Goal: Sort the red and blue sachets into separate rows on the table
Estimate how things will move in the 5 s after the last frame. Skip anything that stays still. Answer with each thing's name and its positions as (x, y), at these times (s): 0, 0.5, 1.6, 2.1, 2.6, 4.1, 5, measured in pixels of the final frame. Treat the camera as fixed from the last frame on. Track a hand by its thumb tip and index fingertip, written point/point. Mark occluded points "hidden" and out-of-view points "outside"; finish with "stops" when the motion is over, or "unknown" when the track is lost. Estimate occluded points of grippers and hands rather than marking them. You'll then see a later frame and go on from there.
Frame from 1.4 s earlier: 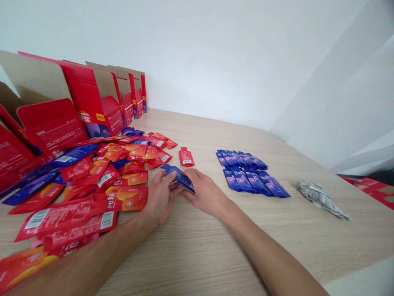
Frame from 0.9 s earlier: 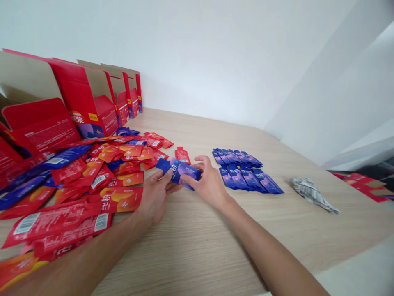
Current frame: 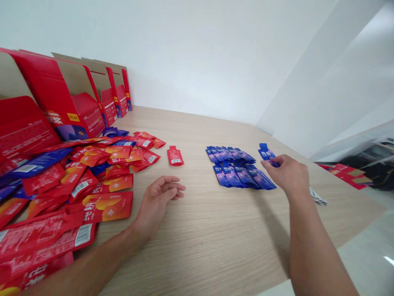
blue sachet: (268, 155) (255, 173) (260, 181) stops
blue sachet: hidden hidden hidden (88, 169) (93, 158) (253, 165) (243, 171)
right hand: (262, 161)/(270, 162) (249, 173)/(258, 175) (123, 176)/(120, 175) (96, 172)/(98, 170) (114, 157)/(117, 159) (248, 168)/(254, 171) (239, 171)/(247, 174)

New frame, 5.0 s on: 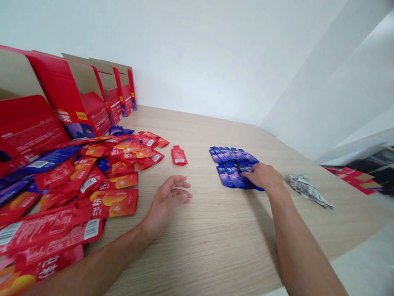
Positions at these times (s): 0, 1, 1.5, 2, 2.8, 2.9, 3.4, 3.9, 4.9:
blue sachet: (247, 172) (257, 180) (257, 180) (257, 180) hidden hidden hidden hidden hidden
blue sachet: (52, 159) (38, 170) (125, 141) (175, 175) (250, 164) (246, 167) (241, 171) (241, 171) (250, 177)
right hand: (243, 172)/(251, 175) (21, 187)/(40, 160) (125, 132)/(132, 129) (178, 187)/(181, 176) (246, 167)/(253, 167) (243, 170)/(249, 171) (237, 173)/(244, 174) (237, 170)/(243, 172) (82, 179)/(78, 181)

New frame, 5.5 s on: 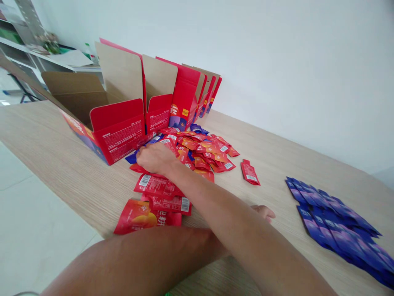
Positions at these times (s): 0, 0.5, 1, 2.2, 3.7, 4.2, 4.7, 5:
blue sachet: (135, 156) (212, 117) (264, 195) (308, 234) outside outside stops
blue sachet: hidden (185, 136) (241, 175) (243, 180) (254, 187) (273, 203) (308, 266) outside
right hand: (141, 157)/(143, 161) (222, 120)/(230, 138) (282, 198)/(287, 209) (314, 245)/(334, 226) outside outside (345, 274)/(304, 241) outside

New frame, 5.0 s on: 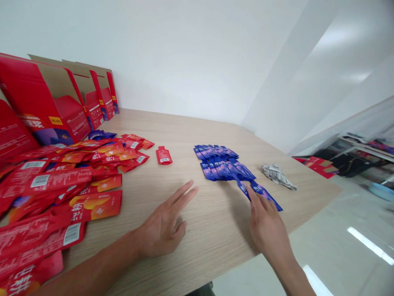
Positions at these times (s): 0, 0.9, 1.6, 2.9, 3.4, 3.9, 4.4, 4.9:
blue sachet: (247, 189) (248, 196) (252, 197) (256, 201) stops
blue sachet: (102, 136) (102, 136) (102, 136) hidden hidden hidden (123, 121) (180, 187)
blue sachet: hidden hidden hidden hidden hidden hidden (118, 126) (173, 191)
left hand: (178, 222)/(198, 189) (182, 220)/(195, 189) (182, 219)/(194, 188) (118, 138)/(119, 130) (125, 139)/(118, 137) (120, 136)/(118, 133) (122, 121)/(116, 112) (182, 205)/(184, 182)
right hand: (250, 203)/(244, 188) (248, 197)/(252, 190) (253, 198)/(273, 197) (152, 225)/(155, 193) (154, 227)/(152, 200) (150, 226)/(152, 200) (151, 223)/(151, 197) (186, 182)/(179, 186)

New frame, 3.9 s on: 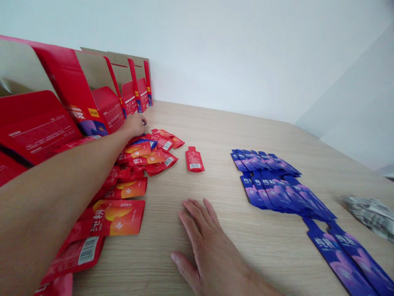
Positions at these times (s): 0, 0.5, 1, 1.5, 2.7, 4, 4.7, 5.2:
blue sachet: hidden (152, 115) (224, 233) (282, 267) (313, 255) (314, 258) stops
blue sachet: hidden (147, 120) (208, 228) (230, 249) (277, 238) (288, 257) stops
blue sachet: (145, 144) hidden hidden hidden hidden hidden hidden (227, 277)
left hand: (149, 129)/(148, 126) (151, 114)/(145, 103) (225, 266)/(230, 224) (231, 293)/(235, 237) outside/(304, 273) (156, 150)/(152, 145) (153, 137)/(154, 139) outside
right hand: (172, 258)/(176, 217) (174, 255)/(176, 215) (239, 234)/(220, 223) (293, 273)/(286, 243) outside/(311, 274) outside unknown

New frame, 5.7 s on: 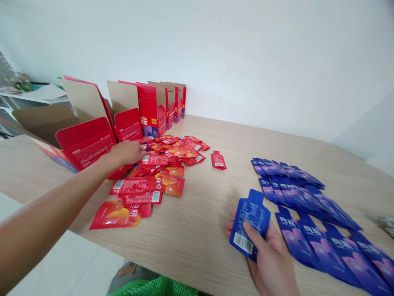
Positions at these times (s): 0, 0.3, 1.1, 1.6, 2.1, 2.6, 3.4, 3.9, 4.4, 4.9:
blue sachet: (250, 224) (244, 226) (243, 226) (242, 227) (242, 226) (242, 226) (224, 226) (233, 217) (223, 212) (358, 243)
bunch of blue sachets: hidden hidden (134, 159) (137, 158) (140, 158) (141, 157) (153, 125) (211, 166) (210, 180) (207, 181)
red sachet with barcode: (154, 160) (162, 161) (175, 173) stops
left hand: (148, 151)/(144, 151) (156, 154)/(152, 154) (152, 150)/(149, 147) (161, 151)/(157, 147) (164, 150)/(157, 145) (166, 153)/(158, 145) (163, 127)/(151, 116) (220, 160)/(206, 146) (219, 174)/(205, 162) (215, 174)/(202, 164)
right hand: (243, 217)/(242, 211) (236, 222)/(237, 213) (235, 222)/(236, 215) (235, 222)/(236, 215) (234, 222)/(235, 215) (234, 223)/(234, 215) (224, 221)/(237, 208) (244, 221)/(236, 206) (225, 225)/(228, 214) (344, 244)/(357, 247)

